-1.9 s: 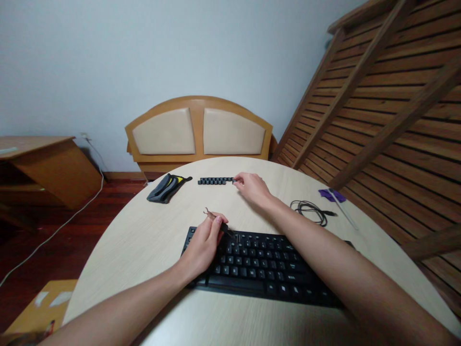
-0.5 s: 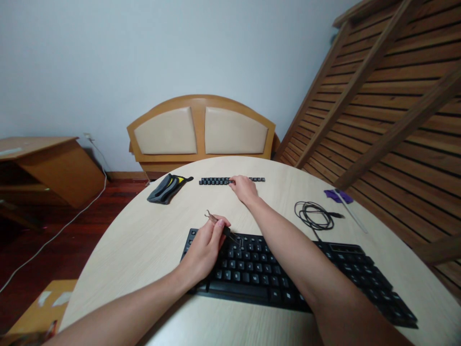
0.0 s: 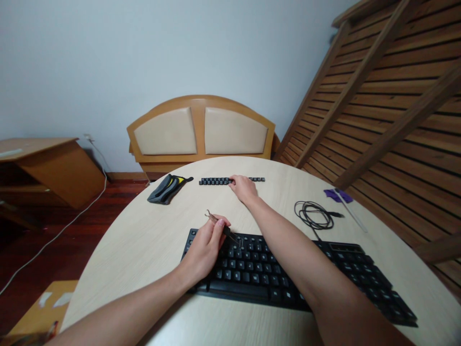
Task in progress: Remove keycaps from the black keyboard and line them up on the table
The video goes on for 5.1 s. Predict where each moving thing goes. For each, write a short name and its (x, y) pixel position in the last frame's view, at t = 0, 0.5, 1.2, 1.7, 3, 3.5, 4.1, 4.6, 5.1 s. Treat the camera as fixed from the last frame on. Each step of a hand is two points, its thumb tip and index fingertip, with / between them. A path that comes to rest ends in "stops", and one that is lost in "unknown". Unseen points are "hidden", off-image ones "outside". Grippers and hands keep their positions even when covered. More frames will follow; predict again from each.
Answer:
black keyboard: (281, 272) (281, 272) (279, 272) (271, 273) stops
left hand: (223, 219)/(229, 227) (223, 219)/(230, 227) (224, 220)/(230, 225) (225, 222)/(230, 232) (229, 227)/(233, 235) stops
right hand: (231, 184)/(230, 180) (236, 198)/(235, 184) (253, 277)/(246, 237) (243, 277)/(239, 240) (246, 252)/(240, 247) stops

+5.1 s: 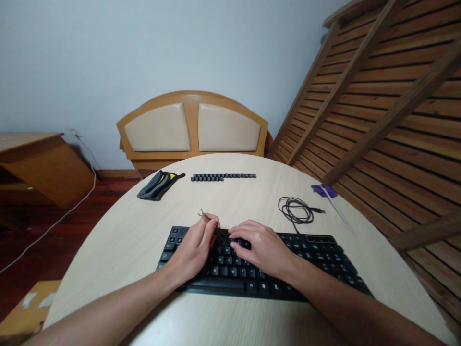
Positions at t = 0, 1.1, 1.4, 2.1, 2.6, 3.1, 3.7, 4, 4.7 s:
black keycap: hidden (232, 233) (230, 217) (227, 174) (226, 177) stops
left hand: (215, 219)/(219, 230) (208, 212)/(212, 224) (211, 214)/(214, 225) stops
right hand: (233, 244)/(227, 241) (235, 235)/(230, 232) (236, 217)/(232, 214) (229, 176)/(229, 175) (227, 180)/(227, 177) (227, 180)/(226, 177) (227, 180)/(226, 177) (227, 180)/(226, 177) (229, 188)/(227, 173)

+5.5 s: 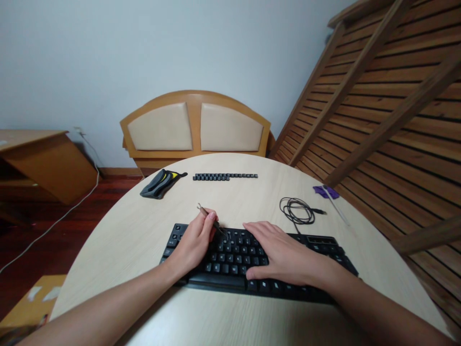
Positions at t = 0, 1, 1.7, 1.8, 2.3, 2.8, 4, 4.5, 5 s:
black keyboard: (259, 262) (248, 264) stops
right hand: (248, 278)/(244, 228) (234, 251)/(229, 238) (236, 221)/(233, 223) (237, 219)/(234, 221) (238, 221)/(234, 223) (234, 240)/(230, 235) (235, 241)/(234, 239) stops

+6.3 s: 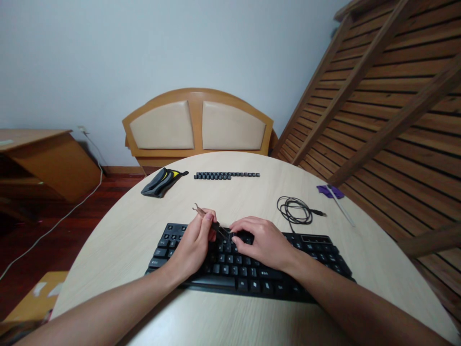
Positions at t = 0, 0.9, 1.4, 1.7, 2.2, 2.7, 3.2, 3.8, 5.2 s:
black keycap: (232, 235) (234, 228) (237, 196) (235, 168) (236, 175) stops
left hand: (210, 212)/(216, 223) (211, 210)/(215, 221) (212, 211)/(217, 223) (213, 212)/(219, 221) (215, 212)/(220, 222) (217, 214)/(223, 218) (217, 213)/(223, 219) (216, 212)/(224, 218) (222, 219)/(226, 223)
right hand: (235, 239)/(230, 235) (237, 232)/(234, 229) (239, 198)/(236, 196) (237, 168)/(235, 167) (237, 178)/(236, 177) (235, 179)/(234, 176) (235, 178)/(234, 176) (235, 180)/(235, 174) (243, 244)/(237, 240)

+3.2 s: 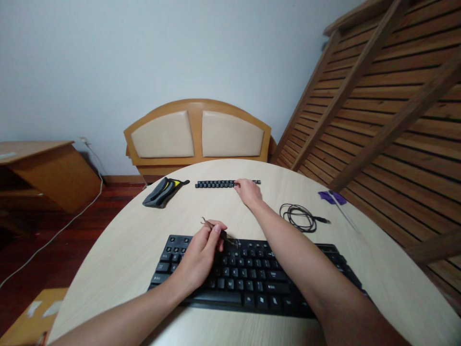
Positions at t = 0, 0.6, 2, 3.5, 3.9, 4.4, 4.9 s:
black keycap: hidden hidden hidden (245, 246) (249, 229) (244, 183) (241, 183)
right hand: (236, 186)/(235, 184) (236, 188)/(236, 181) (247, 255)/(241, 252) (248, 248)/(243, 246) (252, 229)/(247, 227) (246, 186)/(244, 186) (242, 187)/(242, 186)

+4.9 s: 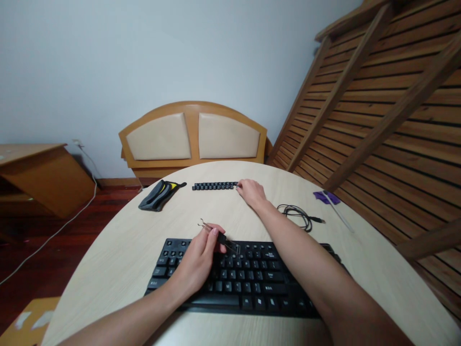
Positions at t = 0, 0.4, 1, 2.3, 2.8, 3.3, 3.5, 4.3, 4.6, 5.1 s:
wire keycap puller: (220, 236) (220, 237) (220, 237) (221, 237) (221, 237) (221, 237) (222, 238) (223, 245) stops
left hand: (217, 228)/(224, 233) (217, 228)/(224, 233) (217, 228)/(224, 234) (217, 229)/(225, 233) (217, 228)/(225, 233) (219, 229)/(225, 232) (220, 229)/(226, 233) (226, 237)/(230, 242) (228, 240)/(232, 244) (223, 236)/(231, 241)
right hand: (239, 188)/(239, 188) (238, 188)/(236, 186) (237, 188)/(235, 185) (237, 188)/(235, 185) (238, 189)/(236, 183) (248, 233)/(241, 225) (258, 270)/(245, 246) (247, 272)/(238, 255) (246, 264)/(238, 256) (245, 259)/(239, 256)

